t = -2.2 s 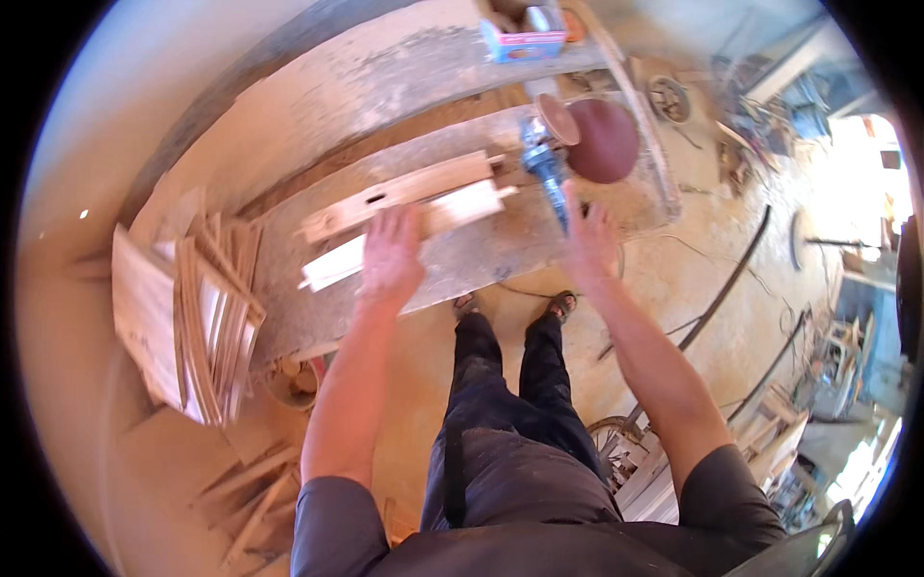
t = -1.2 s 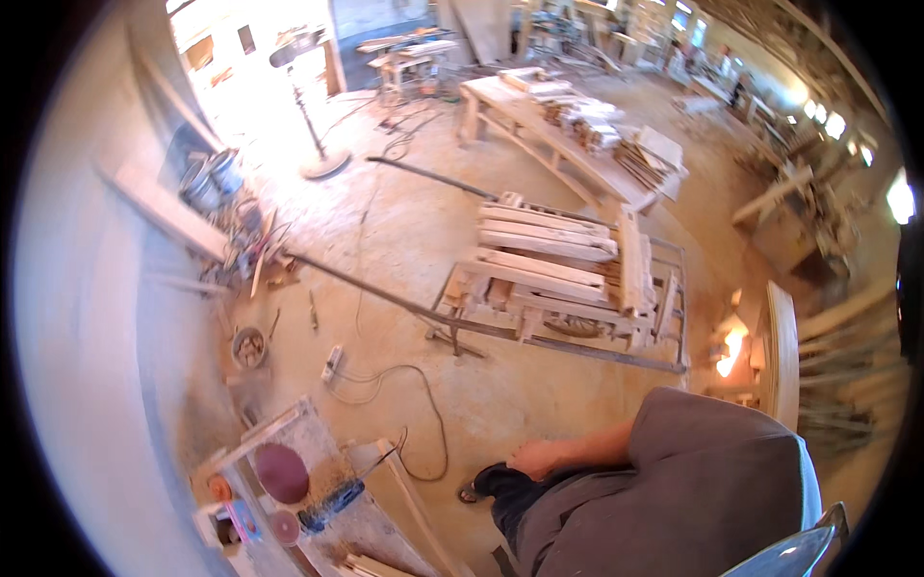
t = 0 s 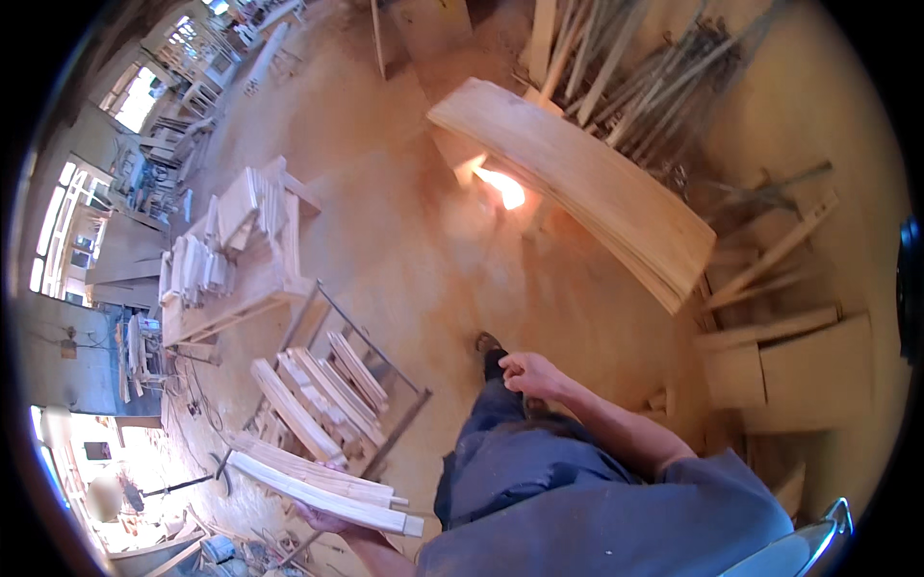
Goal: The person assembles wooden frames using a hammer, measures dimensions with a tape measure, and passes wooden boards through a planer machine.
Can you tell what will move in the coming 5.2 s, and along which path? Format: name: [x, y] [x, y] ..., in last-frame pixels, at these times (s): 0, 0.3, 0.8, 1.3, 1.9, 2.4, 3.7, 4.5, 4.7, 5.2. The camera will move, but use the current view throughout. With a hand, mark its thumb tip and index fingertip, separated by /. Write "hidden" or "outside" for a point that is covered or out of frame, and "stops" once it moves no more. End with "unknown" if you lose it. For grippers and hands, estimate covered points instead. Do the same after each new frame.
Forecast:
curved wooden rail with tenons: [321, 498] [312, 385] [274, 250] [230, 207] [226, 160] [229, 166] [198, 240] [174, 244] [168, 236] [157, 231]
curved wooden rail with tenons: [318, 473] [318, 371] [286, 254] [239, 219] [232, 170] [238, 176] [207, 243] [179, 259] stops
heavy hammer with wooden handle: hidden hidden hidden hidden [171, 247] [171, 247] [171, 247] [167, 248] [156, 241] [143, 223]
left hand: [291, 503]/[300, 463] [281, 388]/[301, 361] [251, 253]/[275, 233] [214, 209]/[229, 207] [213, 166]/[220, 162] [218, 169]/[222, 177] [193, 242]/[196, 251] [170, 250]/[175, 253] [165, 241]/[168, 245] [154, 240]/[157, 242]
right hand: [511, 384]/[504, 366] [571, 314]/[568, 310] [572, 300]/[577, 302] [392, 81]/[390, 76] [391, 93]/[396, 93] [294, 64]/[294, 65] [172, 195]/[173, 200] [173, 251]/[174, 250] [163, 237]/[163, 236] [148, 218]/[152, 220]

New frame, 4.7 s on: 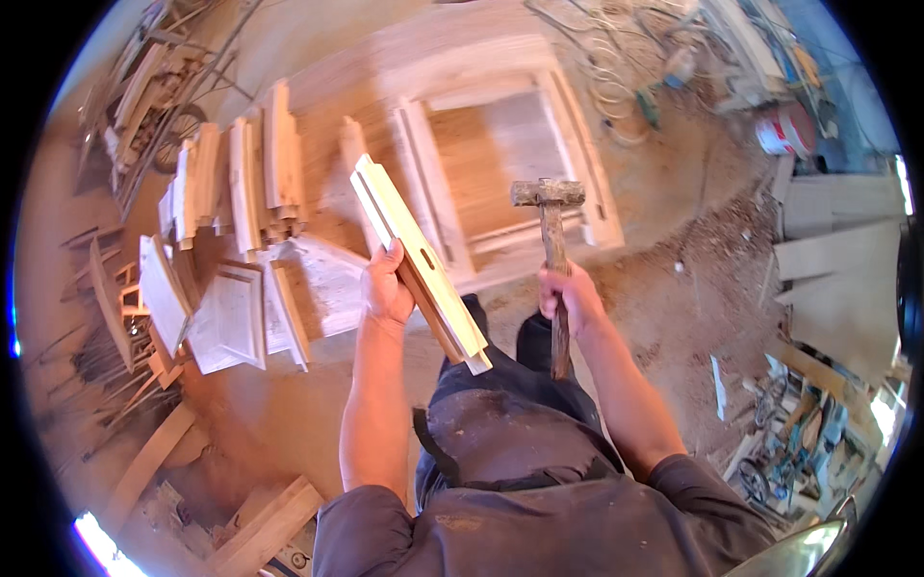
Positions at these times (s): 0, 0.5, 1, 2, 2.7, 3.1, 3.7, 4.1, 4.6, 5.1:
curved wooden rail with tenons: [419, 264] [639, 307] [665, 280] [671, 248] [670, 216] [667, 209] [667, 205] [666, 203] [663, 202] [658, 201]
heavy hammer with wooden handle: [553, 245] [708, 345] [741, 336] [803, 313] [793, 266] [791, 252] [788, 246] [888, 281] hidden [834, 248]
left hand: [393, 237]/[407, 228] [627, 263]/[626, 258] [629, 255]/[644, 247] [702, 269]/[714, 247] [699, 218]/[708, 198] [697, 212]/[707, 192] [685, 209]/[696, 188] [683, 210]/[688, 185] [681, 212]/[682, 184] [675, 210]/[676, 186]
right hand: [539, 271]/[547, 274] [685, 367]/[684, 355] [729, 352]/[719, 337] [786, 315]/[791, 301] [771, 278]/[783, 265] [775, 268]/[786, 253] [766, 267]/[777, 247] [875, 253]/[879, 249] unknown

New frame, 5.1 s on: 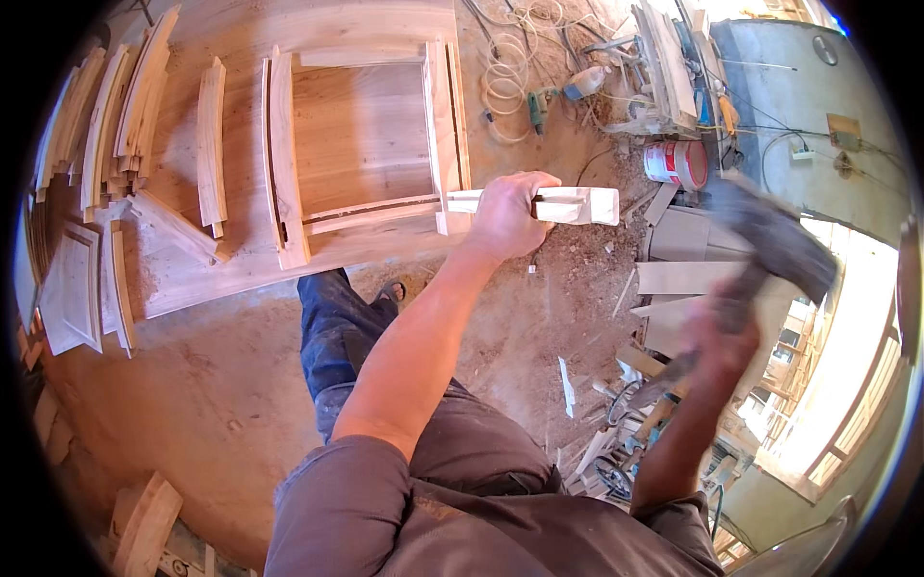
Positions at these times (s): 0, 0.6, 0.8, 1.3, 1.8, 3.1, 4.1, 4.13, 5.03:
curved wooden rail with tenons: [212, 146] [212, 146] [212, 146] [212, 146] [218, 153] [239, 340] [189, 260] [186, 257] [175, 247]
heavy hammer with wooden handle: [741, 288] [724, 296] [762, 315] [667, 286] [667, 301] [528, 351] [517, 348] [517, 348] [492, 334]
left hand: [549, 215]/[557, 191] [550, 212]/[557, 194] [551, 216]/[559, 196] [378, 182]/[362, 145] [227, 187]/[215, 174] [192, 334]/[242, 306] [194, 278]/[176, 240] [191, 275]/[174, 238] [184, 268]/[167, 227]
right hand: [706, 306]/[721, 291] [682, 311]/[699, 298] [707, 304]/[724, 295] [638, 309]/[650, 284] [637, 320]/[655, 298] [514, 383]/[519, 363] [504, 384]/[511, 369] [504, 384]/[511, 369] [486, 373]/[491, 349]

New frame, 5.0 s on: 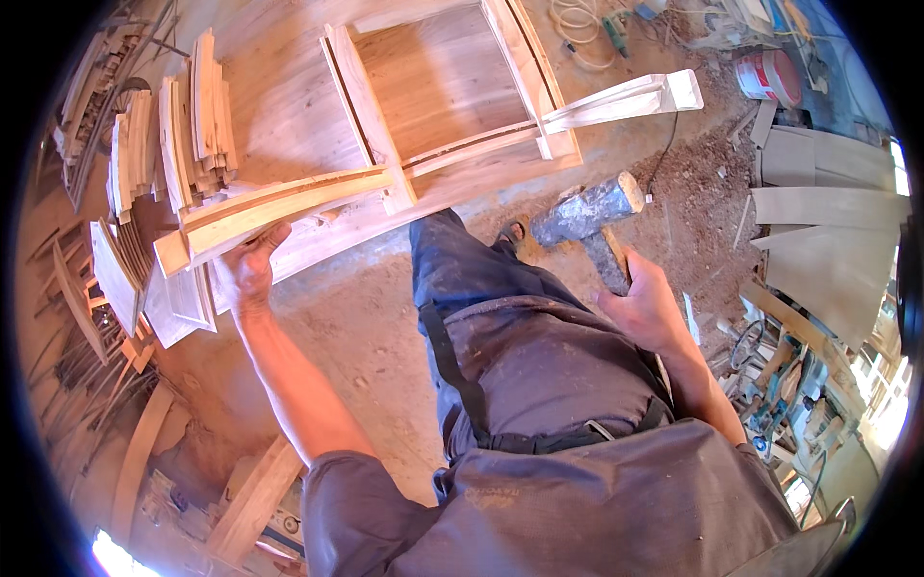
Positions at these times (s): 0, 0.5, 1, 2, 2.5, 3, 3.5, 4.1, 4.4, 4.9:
curved wooden rail with tenons: [271, 212] [273, 203] [277, 189] [347, 165] [342, 194] [344, 189] [341, 182] [351, 180] [349, 182] [354, 174]
heavy hammer with wooden handle: [603, 248] [602, 254] [594, 248] [366, 121] [362, 145] [360, 141] [359, 123] [442, 103] [462, 94] [467, 91]
left hand: [283, 228]/[261, 198] [273, 226]/[254, 190] [290, 210]/[272, 182] [360, 187]/[339, 163] [373, 179]/[340, 139] [387, 173]/[347, 135] [391, 170]/[353, 139] [405, 166]/[365, 135] [412, 168]/[371, 144] [406, 165]/[370, 144]
right hand: [600, 291]/[604, 265] [598, 293]/[603, 267] [593, 288]/[596, 262] [424, 193]/[416, 150] [421, 183]/[405, 159] [417, 192]/[395, 151] [398, 166]/[397, 133] [444, 185]/[427, 143] [464, 172]/[439, 103] [468, 202]/[455, 139]

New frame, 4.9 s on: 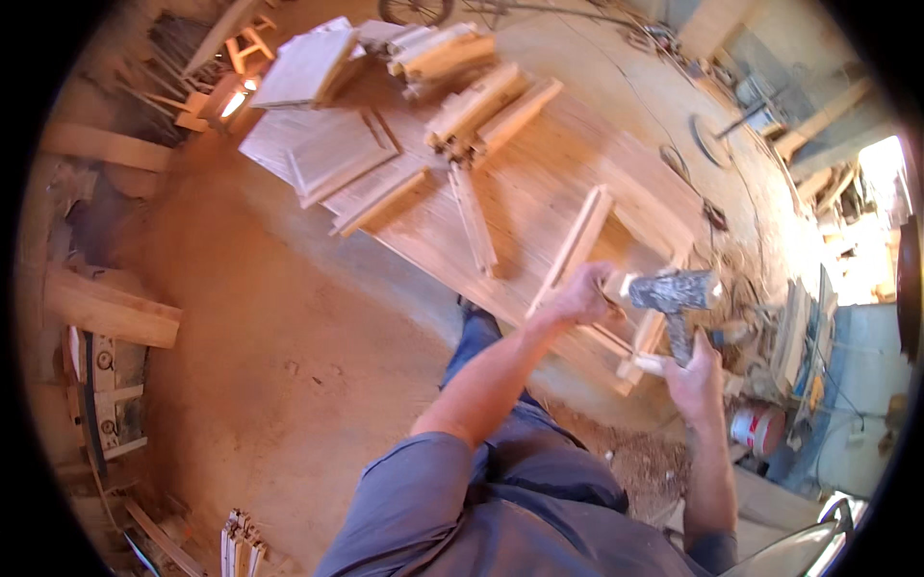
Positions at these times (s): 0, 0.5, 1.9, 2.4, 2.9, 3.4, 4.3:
curved wooden rail with tenons: [653, 365] [653, 365] [653, 365] [687, 424] [630, 437] [640, 358] [627, 355]
curved wooden rail with tenons: [603, 291] [590, 293] [590, 293] [557, 355] [491, 385] [529, 294] [535, 299]
heavy hammer with wooden handle: [676, 317] [520, 354] [496, 239] stops
wooden frame assembly: [624, 267] [624, 267] [624, 267] [640, 282] [607, 279] [643, 202] [597, 258]
left hand: [622, 315]/[620, 289] [475, 358]/[471, 338] [539, 232]/[531, 231] [550, 351]/[547, 322] [509, 389]/[496, 379] [542, 304]/[535, 290] [511, 291]/[503, 260]
right hand: [662, 358]/[673, 333] [515, 385]/[526, 377] [768, 381]/[759, 362] [694, 448]/[680, 439] [614, 469]/[620, 450] [619, 387]/[638, 372] [607, 381]/[623, 377]

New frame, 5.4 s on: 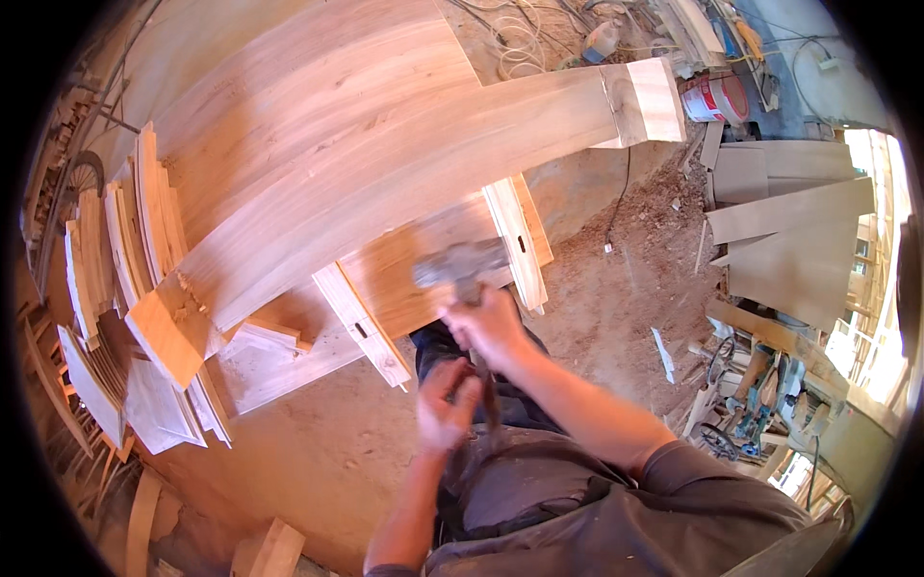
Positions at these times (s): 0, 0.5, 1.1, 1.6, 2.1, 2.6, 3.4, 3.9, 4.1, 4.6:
heavy hammer with wooden handle: [468, 303] [509, 214] [552, 120] [529, 116] [539, 192] [377, 367] [248, 359] [268, 425] stops
wooden frame assembly: [411, 180] [442, 249] [442, 277] [435, 270] [427, 263] [345, 243] [345, 243] [345, 243] [345, 243] hidden
left hand: [453, 371]/[452, 362] [232, 243]/[255, 224] [240, 232]/[270, 216] unknown
right hand: [444, 307]/[455, 306] [545, 169]/[551, 173] [534, 154]/[531, 155] [514, 135]/[511, 134] [562, 230]/[560, 220] [400, 383]/[392, 354] [484, 390]/[473, 372] [542, 358]/[536, 345] [541, 341]/[539, 333] [432, 443]/[434, 425]

